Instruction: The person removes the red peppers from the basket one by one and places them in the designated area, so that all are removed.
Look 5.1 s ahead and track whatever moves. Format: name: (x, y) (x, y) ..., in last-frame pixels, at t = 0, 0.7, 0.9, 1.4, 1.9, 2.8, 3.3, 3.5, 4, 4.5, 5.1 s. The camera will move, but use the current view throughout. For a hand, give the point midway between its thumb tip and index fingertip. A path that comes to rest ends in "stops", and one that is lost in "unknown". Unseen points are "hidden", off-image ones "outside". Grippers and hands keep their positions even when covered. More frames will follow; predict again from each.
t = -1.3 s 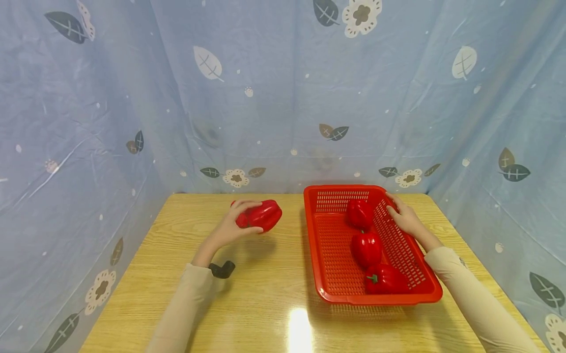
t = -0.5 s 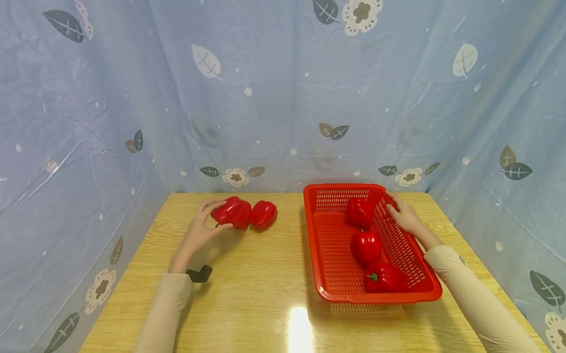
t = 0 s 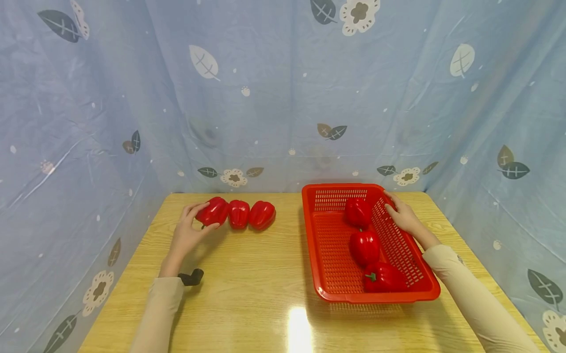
left hand: (214, 215) (211, 215) (211, 215) (212, 215) (212, 215) (215, 212) (221, 204) (228, 202) (245, 199) (269, 198) (297, 196)

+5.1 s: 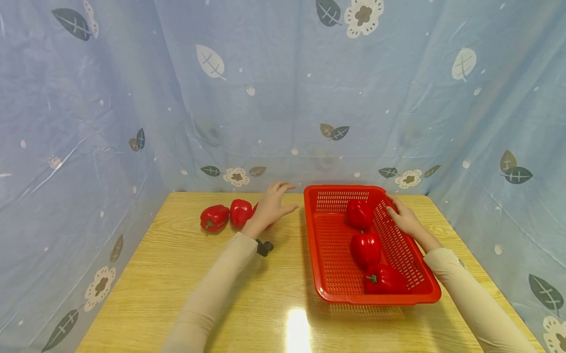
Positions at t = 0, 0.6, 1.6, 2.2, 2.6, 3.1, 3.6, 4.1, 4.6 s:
left hand: (299, 196) (318, 194) (352, 196) (364, 198) (363, 201) (363, 203) (364, 207) (363, 209) (358, 203)

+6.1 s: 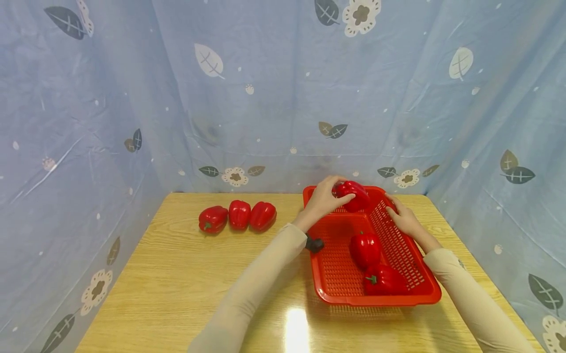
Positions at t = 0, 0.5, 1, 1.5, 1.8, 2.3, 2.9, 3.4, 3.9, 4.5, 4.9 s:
red bell pepper: (352, 196) (345, 195) (334, 194) (324, 193) (318, 193) (308, 196) (295, 206) (284, 213) (276, 221) (261, 226) (247, 227)
left hand: (354, 188) (346, 188) (332, 189) (320, 189) (312, 190) (303, 193) (289, 204) (278, 212) (271, 220) (253, 226) (238, 228)

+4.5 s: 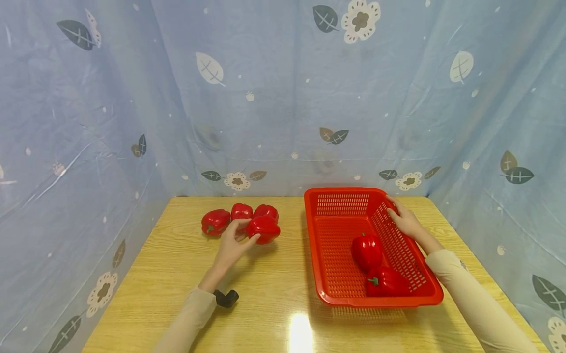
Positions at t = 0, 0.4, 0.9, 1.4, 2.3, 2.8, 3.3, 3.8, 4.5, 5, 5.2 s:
red bell pepper: (263, 229) (249, 230) (236, 238) (221, 241) (210, 247) (210, 248) stops
left hand: (256, 229) (241, 231) (226, 239) (212, 242) (200, 251) (202, 252) (208, 245) (221, 236) (254, 227) (277, 224) (286, 221)

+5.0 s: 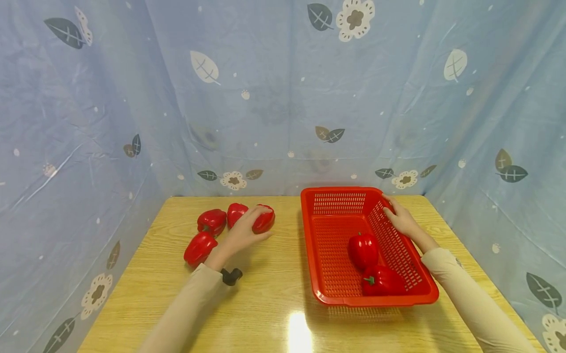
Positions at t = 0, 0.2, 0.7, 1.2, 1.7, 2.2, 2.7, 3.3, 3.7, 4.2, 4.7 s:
left hand: (273, 223) (282, 220) (303, 217) (330, 217) (348, 217) (361, 220) (373, 227) (374, 243) stops

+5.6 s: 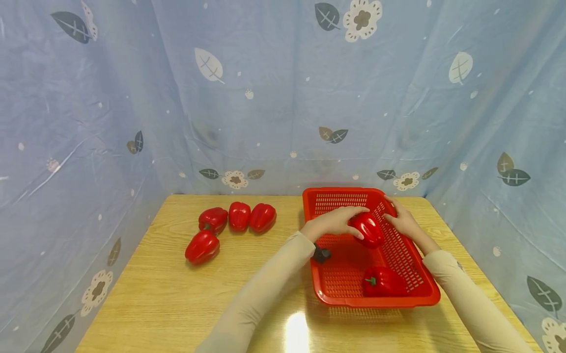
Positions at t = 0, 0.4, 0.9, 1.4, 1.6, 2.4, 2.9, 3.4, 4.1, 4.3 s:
red bell pepper: (367, 228) (362, 222) (355, 219) (345, 217) (342, 215) (318, 214) (300, 217) (285, 223) (262, 233) (257, 236)
left hand: (369, 225) (364, 219) (355, 215) (343, 214) (340, 212) (315, 212) (297, 217) (283, 222) (259, 231) (253, 233)

